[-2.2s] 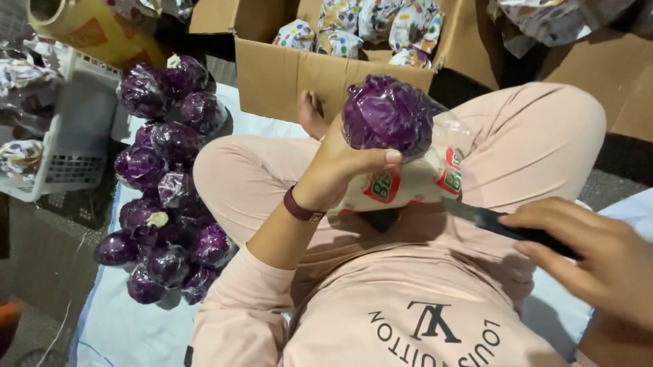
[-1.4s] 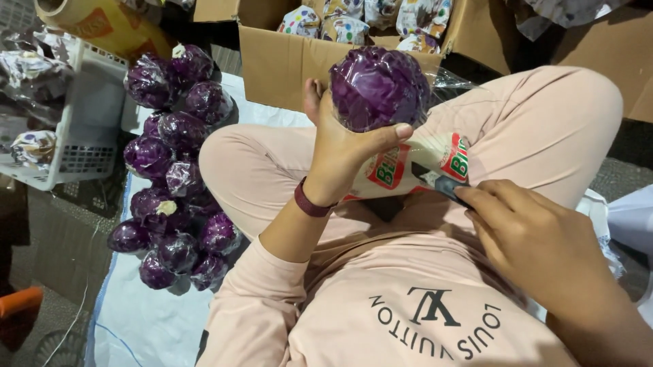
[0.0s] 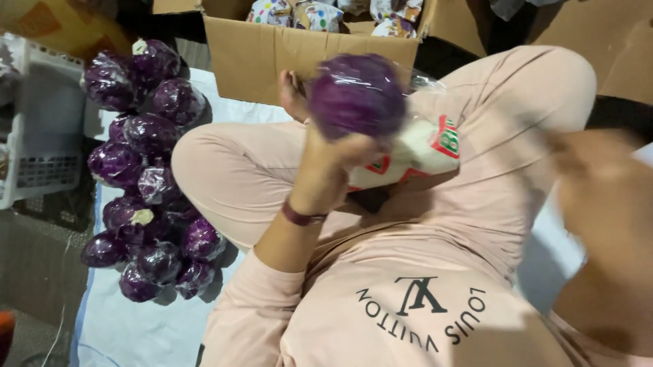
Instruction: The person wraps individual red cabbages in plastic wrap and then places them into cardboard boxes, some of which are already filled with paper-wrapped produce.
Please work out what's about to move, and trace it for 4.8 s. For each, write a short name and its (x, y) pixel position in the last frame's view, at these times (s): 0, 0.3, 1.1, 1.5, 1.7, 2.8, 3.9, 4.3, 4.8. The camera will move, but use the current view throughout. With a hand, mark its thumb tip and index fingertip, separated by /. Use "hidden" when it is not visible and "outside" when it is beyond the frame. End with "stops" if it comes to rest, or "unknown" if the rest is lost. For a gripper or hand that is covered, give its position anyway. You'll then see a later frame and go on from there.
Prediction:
red cabbage in clear film: (357, 98) (321, 90) (327, 104) (205, 44) (285, 91) (350, 153) (366, 118) (407, 93) (346, 110)
black-handled knife: (541, 135) (635, 179) (563, 217) stops
white Bliss plastic wrap roll: (403, 155) (403, 155) (395, 153) (371, 161) stops
left hand: (382, 146)/(363, 95) (324, 120)/(325, 83) (332, 144)/(326, 89) (270, 172)/(170, 27) (322, 181)/(283, 81) (343, 189)/(332, 114) (304, 139)/(345, 109) (347, 157)/(345, 102) (302, 129)/(286, 76)
right hand: (563, 153)/(554, 143) (612, 198)/(616, 187) (345, 169)/(339, 163) (349, 165)/(331, 160) (393, 121)/(380, 88) (419, 84)/(415, 104) (414, 125)/(373, 77) (453, 61)/(381, 73) (413, 107)/(382, 154)

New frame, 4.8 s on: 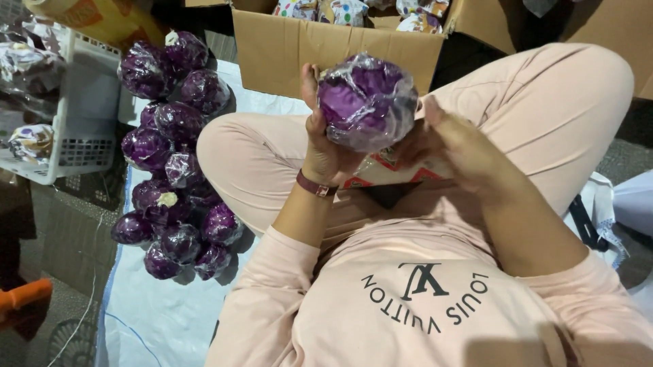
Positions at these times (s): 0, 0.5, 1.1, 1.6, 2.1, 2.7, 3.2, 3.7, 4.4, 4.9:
red cabbage in clear film: (366, 102) (394, 135) (396, 136) (400, 148) (409, 172) (401, 192) (403, 162) (396, 158) (398, 167) (396, 154)
left hand: (322, 119)/(309, 67) (356, 121)/(395, 112) (358, 115)/(409, 115) (365, 138)/(409, 124) (377, 184)/(420, 147) (376, 190)/(412, 162) (377, 164)/(405, 140) (381, 151)/(404, 129) (384, 148)/(412, 147) (379, 143)/(405, 146)
right hand: (435, 100)/(401, 147) (433, 174)/(428, 153) (457, 165)/(435, 111) (440, 125)/(445, 134) (452, 110)/(458, 118) (376, 149)/(377, 150) (423, 69)/(402, 71) (442, 159)/(417, 144) (451, 185)/(424, 159) (411, 190)/(419, 160)

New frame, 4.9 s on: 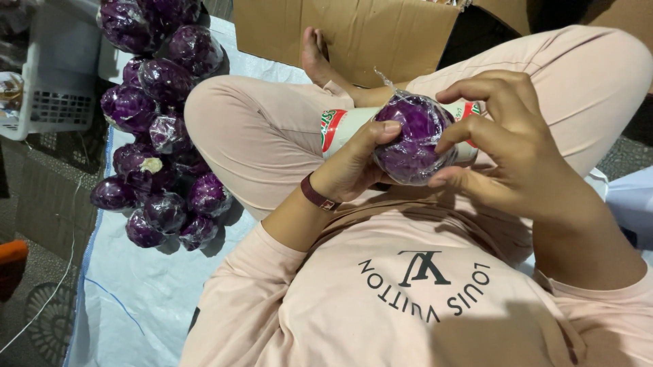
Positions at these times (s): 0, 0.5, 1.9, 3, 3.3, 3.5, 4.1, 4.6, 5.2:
red cabbage in clear film: (413, 139) (412, 145) (425, 106) (384, 95) (196, 49) outside (236, 3) outside (213, 27)
left hand: (395, 126)/(420, 130) (406, 150)/(429, 115) (429, 132)/(387, 41) (361, 126)/(377, 82) (233, 101)/(186, 79) (227, 24)/outside (248, 2)/outside outside outside
right hand: (428, 180)/(440, 148) (438, 158)/(457, 144) (438, 128)/(457, 75) (479, 66)/(439, 37) (462, 76)/(453, 71) (452, 75)/(452, 63) (443, 76)/(449, 57) (438, 84)/(446, 58) outside

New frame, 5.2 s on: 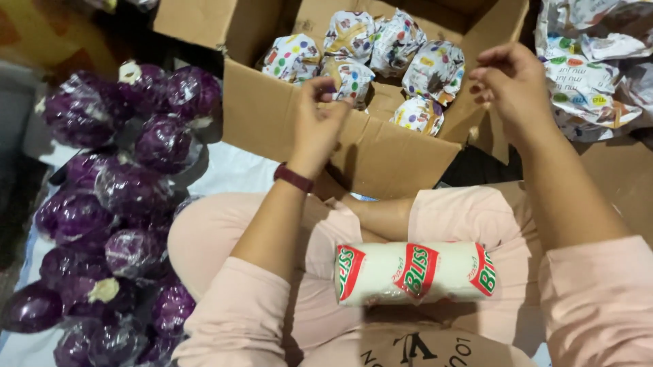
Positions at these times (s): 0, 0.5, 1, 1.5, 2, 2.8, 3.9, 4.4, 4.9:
white polka-dot wrapping paper: (418, 115) (408, 128) (400, 116) (429, 83) (384, 108) (383, 121) (365, 103) (398, 132) (379, 101)
green and orange paper sheet: hidden hidden (403, 122) (428, 75) (376, 106) (513, 65) hidden hidden hidden
left hand: (348, 100)/(334, 83) (311, 90)/(314, 89) (319, 94)/(312, 87) (396, 133)/(397, 113) (380, 138)/(361, 99) (338, 142)/(359, 116) (309, 109)/(329, 87) (336, 123)/(364, 115) (314, 115)/(343, 96)
right hand: (482, 76)/(479, 64) (421, 138)/(390, 119) (411, 140)/(393, 103) (401, 131)/(458, 70) (394, 143)/(424, 99) (543, 44)/(547, 46) (416, 117)/(434, 77) (510, 75)/(494, 64) (453, 84)/(458, 89)

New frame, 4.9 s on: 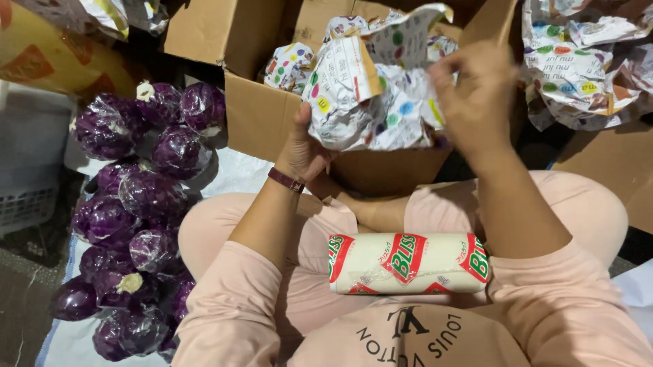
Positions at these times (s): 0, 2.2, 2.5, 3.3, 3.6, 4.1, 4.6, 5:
bare red cabbage: hidden hidden hidden (376, 47) (376, 31) (374, 54) (376, 54) (383, 71)
white polka-dot wrapping paper: (367, 90) (400, 35) (401, 37) (418, 37) (409, 29) (460, 35) (454, 33) (406, 45)
left hand: (305, 108)/(338, 90) (308, 66)/(359, 46) (382, 107)/(319, 54) (324, 72)/(365, 37) (330, 85)/(359, 57) (312, 111)/(332, 93) (331, 105)/(345, 92) (360, 54)/(371, 44)
right hand: (439, 67)/(446, 72) (330, 140)/(324, 130) (366, 84)/(389, 37) (392, 84)/(390, 95) (458, 11)/outside unknown

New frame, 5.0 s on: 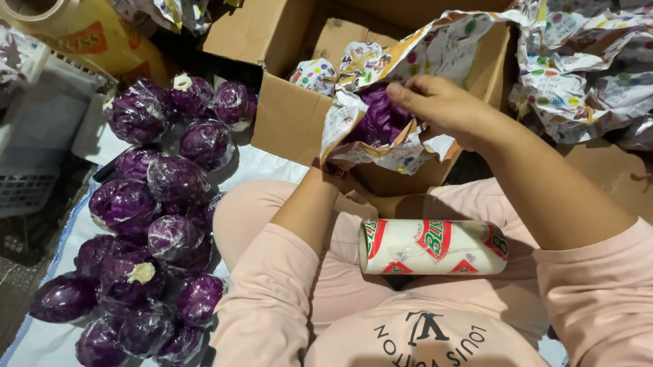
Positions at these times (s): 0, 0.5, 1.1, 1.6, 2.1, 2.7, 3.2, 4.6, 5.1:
white Bliss plastic wrap roll: (434, 247) (434, 247) (434, 247) (434, 247) (434, 247) (434, 247) (434, 247) (392, 207) (385, 197)
bare red cabbage: (380, 116) (396, 122) (495, 39) (479, 47) (427, 60) (436, 72) (469, 70) (542, 171) (543, 177)
white polka-dot wrapping paper: (398, 97) (392, 91) (388, 54) (400, 74) (379, 69) (380, 69) (372, 71) hidden hidden
left hand: (358, 100)/(368, 93) (354, 88)/(359, 84) (332, 82)/(330, 83) (394, 111)/(375, 89) (411, 128)/(377, 89) (381, 109)/(381, 93) (360, 97)/(356, 86) (380, 232)/(387, 201) (408, 210)/(414, 210)
right hand: (390, 79)/(402, 97) (375, 128)/(389, 101) (507, 59)/(498, 43) (482, 77)/(494, 54) (418, 90)/(469, 62) (454, 77)/(462, 78) (487, 77)/(489, 67) (556, 175)/(540, 159) (550, 168)/(530, 160)

